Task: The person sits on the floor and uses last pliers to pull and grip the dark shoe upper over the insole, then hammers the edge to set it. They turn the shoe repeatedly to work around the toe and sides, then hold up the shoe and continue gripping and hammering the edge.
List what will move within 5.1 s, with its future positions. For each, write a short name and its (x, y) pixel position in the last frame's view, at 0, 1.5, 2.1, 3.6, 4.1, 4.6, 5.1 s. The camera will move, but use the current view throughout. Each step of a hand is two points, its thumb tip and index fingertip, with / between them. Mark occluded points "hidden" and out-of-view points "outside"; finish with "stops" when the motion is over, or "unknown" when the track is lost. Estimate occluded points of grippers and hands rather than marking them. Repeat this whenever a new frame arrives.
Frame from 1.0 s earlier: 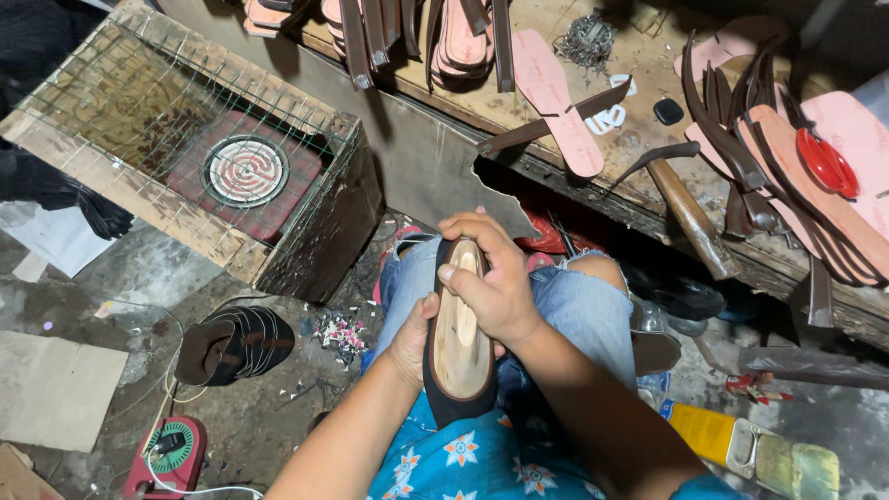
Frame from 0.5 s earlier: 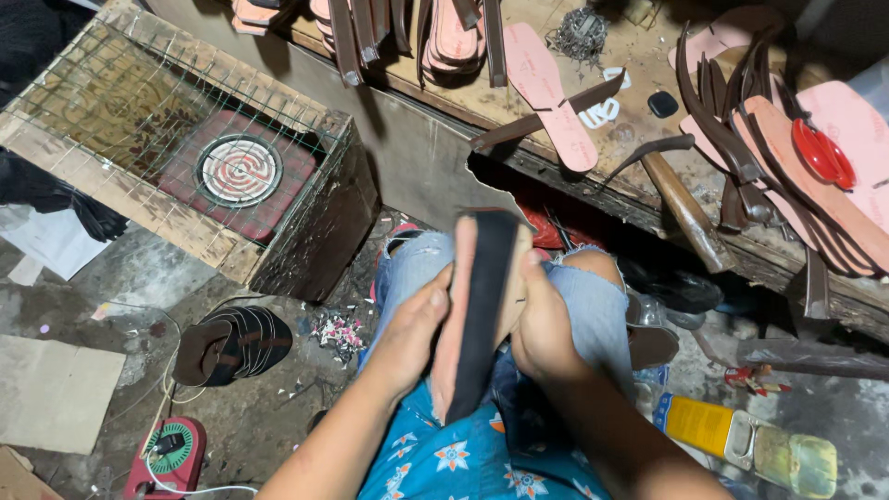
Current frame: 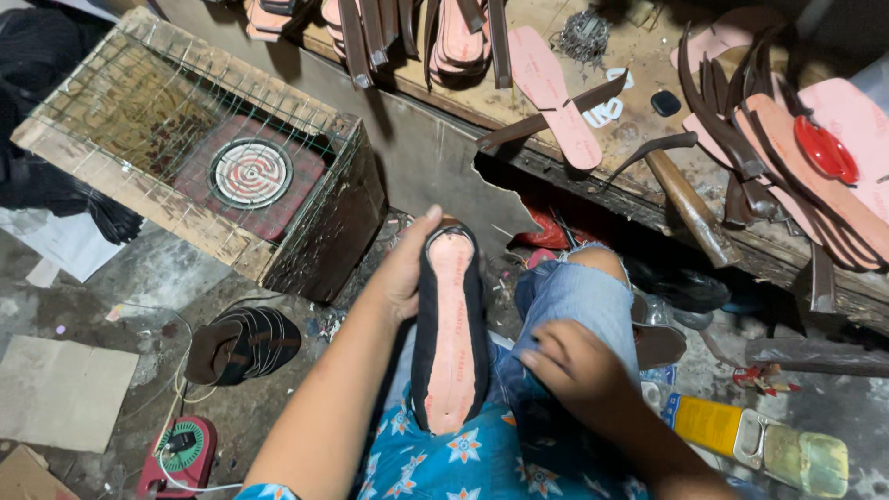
black shoe on wooden last with pink insole: (450, 328) (441, 292) (435, 272) (438, 319) (173, 275) (196, 272) (227, 200)
metal lasting pliers with grey handles: hidden (489, 346) (456, 340) (570, 239) (570, 249) (589, 257) (611, 265)
left hand: (439, 206)/(467, 237) (457, 200)/(472, 206) (419, 169)/(437, 181) (392, 325)/(467, 313) (240, 300)/(155, 308) (237, 274)/(183, 277) (222, 216)/(200, 222)
right hand: (528, 362)/(538, 338) (488, 316)/(432, 331) (441, 333)/(433, 336) (558, 252)/(567, 228) (563, 265)/(576, 235) (581, 269)/(597, 241) (604, 278)/(621, 250)

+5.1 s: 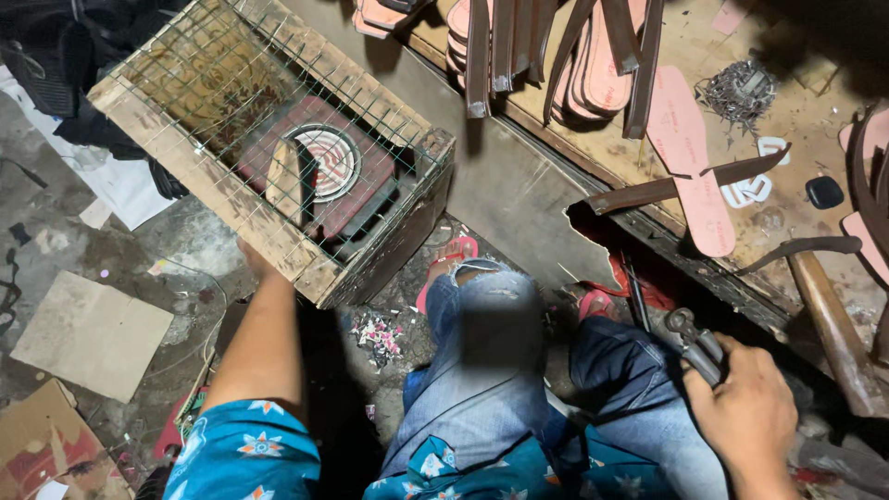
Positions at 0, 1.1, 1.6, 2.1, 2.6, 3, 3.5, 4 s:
black shoe on wooden last with pink insole: (290, 187) (287, 186) (275, 198) (285, 355) (453, 397) (511, 402) stops
metal lasting pliers with grey handles: (700, 353) (700, 350) (694, 344) (590, 365) (535, 422) (604, 305) (595, 259) (587, 242)
left hand: (283, 205)/(259, 205) (252, 202)/(244, 205) (286, 219)/(253, 209) (265, 383)/(291, 347) (384, 263)/(434, 257) (504, 251)/(525, 274) (527, 256)/(546, 273) (537, 295)/(531, 278)
right hand: (688, 366)/(715, 339) (688, 364)/(717, 338) (683, 360)/(710, 333) (568, 382)/(582, 357) (506, 465)/(509, 416) (547, 339)/(570, 303) (561, 288)/(575, 260) (550, 270)/(559, 246)

